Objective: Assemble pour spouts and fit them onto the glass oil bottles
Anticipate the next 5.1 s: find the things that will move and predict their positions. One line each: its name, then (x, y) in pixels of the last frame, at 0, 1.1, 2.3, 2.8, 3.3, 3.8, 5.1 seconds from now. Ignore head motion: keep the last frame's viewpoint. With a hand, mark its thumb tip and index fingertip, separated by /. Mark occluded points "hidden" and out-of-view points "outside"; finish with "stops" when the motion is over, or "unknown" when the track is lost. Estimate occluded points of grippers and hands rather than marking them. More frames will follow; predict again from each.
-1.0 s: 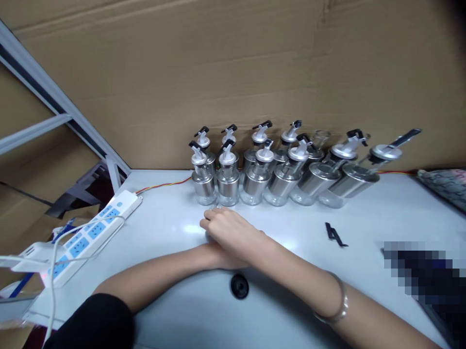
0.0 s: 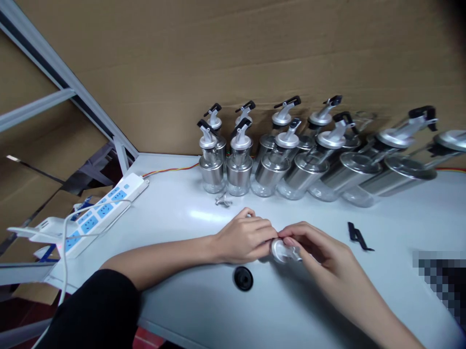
silver pour spout body: (282, 251) (282, 247) (282, 248) (280, 243) (281, 245) (283, 246) (279, 239)
small black spout tip: hidden (350, 290) (309, 251) (310, 247) (303, 241) (296, 235) (296, 229)
right hand: (285, 239)/(278, 241) (311, 243)/(307, 242) (312, 246)/(305, 255) (310, 242)/(306, 250) (288, 240)/(287, 248) (296, 236)/(296, 235) (295, 243)/(295, 234)

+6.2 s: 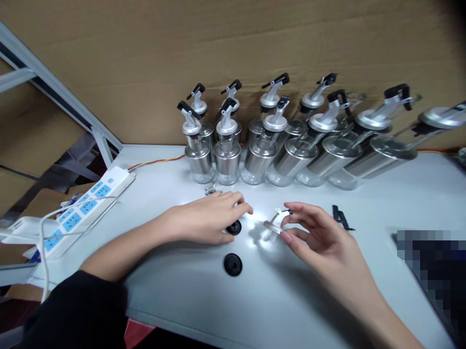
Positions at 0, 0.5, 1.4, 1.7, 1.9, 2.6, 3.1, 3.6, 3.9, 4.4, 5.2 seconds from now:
silver pour spout body: (277, 222) (283, 224) (280, 225) (279, 225) (277, 231) (267, 221) (264, 222) (265, 222) (265, 225) (265, 227) (263, 224)
small black spout tip: (289, 211) (305, 215) hidden hidden hidden hidden hidden hidden hidden hidden hidden
black ribbed rubber stopper: (234, 228) (262, 221) (264, 226) (264, 227) (264, 235) (263, 233) (260, 233) (262, 234) (261, 235) (260, 236) (263, 233)
left hand: (234, 236)/(251, 217) (266, 236)/(253, 219) (265, 240)/(262, 223) (265, 246)/(258, 217) (268, 262)/(267, 215) (270, 259)/(262, 224) (270, 257)/(273, 226) (271, 255)/(272, 226) (271, 256)/(272, 229) (270, 255)/(267, 232) (257, 242)/(267, 225)
right hand: (282, 230)/(285, 209) (286, 227)/(290, 213) (285, 221)/(281, 219) (282, 224)/(279, 223) (284, 228)/(276, 229) (282, 227)/(274, 221) (270, 239)/(271, 232) (270, 239)/(272, 231) (268, 238)/(270, 233) (268, 238)/(271, 238) (268, 239)/(269, 229)

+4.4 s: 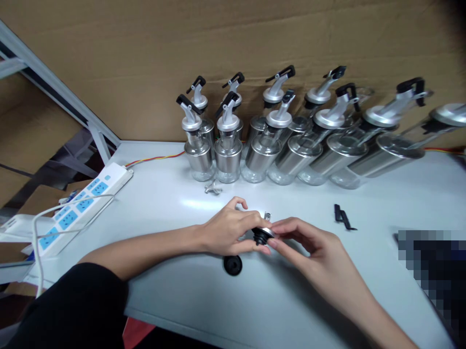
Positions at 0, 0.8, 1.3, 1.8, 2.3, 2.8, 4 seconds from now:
silver pour spout body: (266, 227) (264, 224) (263, 227) (264, 225) (263, 226) (257, 223) (265, 224)
left hand: (270, 255)/(268, 231) (258, 242)/(267, 225) (256, 245)/(265, 228) (256, 246)/(251, 232) (257, 246)/(251, 236) (256, 241)/(247, 235) (260, 252)/(257, 234)
right hand: (269, 238)/(272, 238) (269, 239)/(271, 229) (268, 244)/(262, 230) (270, 243)/(269, 231) (271, 244)/(264, 229) (266, 241)/(254, 226) (272, 247)/(276, 235)

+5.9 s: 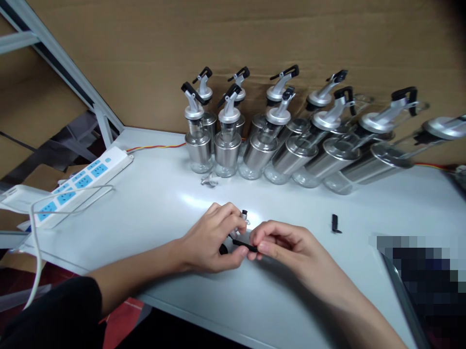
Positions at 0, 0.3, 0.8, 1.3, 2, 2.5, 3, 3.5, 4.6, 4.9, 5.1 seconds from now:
silver pour spout body: (240, 226) (245, 232) (242, 229) (239, 230) (241, 236) (243, 236) (239, 234) (238, 237) (237, 239) (244, 229) (241, 227)
black ribbed rubber stopper: hidden hidden hidden hidden hidden (230, 237) (227, 236) hidden (226, 237) (231, 227) (229, 224)
black spout lever: (245, 245) (250, 246) (252, 239) (255, 235) (259, 229) (255, 231) (251, 231) (249, 230) (255, 234) (263, 236) (261, 233)
left hand: (242, 245)/(243, 238) (250, 246)/(249, 242) (241, 238)/(243, 242) (244, 240)/(243, 241) (249, 242)/(252, 226) (253, 258)/(254, 211) (252, 252)/(255, 211) (252, 257)/(252, 221) (245, 249)/(237, 235) (256, 255)/(246, 219) (249, 240)/(238, 224)
right hand: (253, 240)/(254, 247) (257, 242)/(258, 245) (261, 253)/(263, 240) (257, 252)/(260, 230) (258, 232)/(258, 221) (257, 230)/(253, 221) (253, 234)/(253, 224) (247, 244)/(251, 230) (252, 242)/(247, 230) (257, 242)/(261, 236) (257, 242)/(256, 227)

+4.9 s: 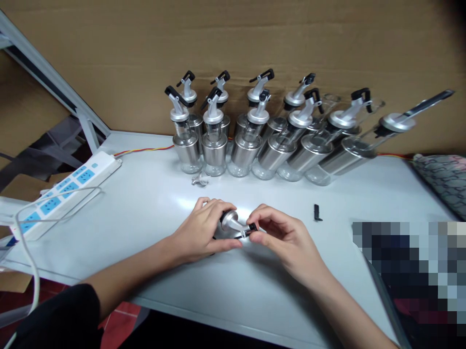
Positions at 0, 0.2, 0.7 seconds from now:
silver pour spout body: (233, 224) (230, 223) (262, 207)
black ribbed rubber stopper: (221, 223) (219, 221) (254, 209)
black spout lever: (250, 229) (249, 226) (277, 200)
left hand: (244, 247)/(235, 214) (237, 233)/(228, 220) (240, 243)/(237, 232)
right hand: (245, 235)/(248, 229) (244, 235)/(243, 221) (284, 191)/(275, 200)

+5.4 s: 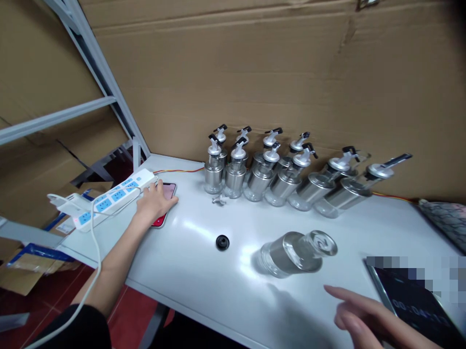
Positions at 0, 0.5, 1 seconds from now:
glass oil bottle with steel sleeve: (293, 254) (293, 254) (283, 249)
left hand: (175, 194)/(160, 179) (277, 300)/(266, 230) (287, 281)/(283, 231)

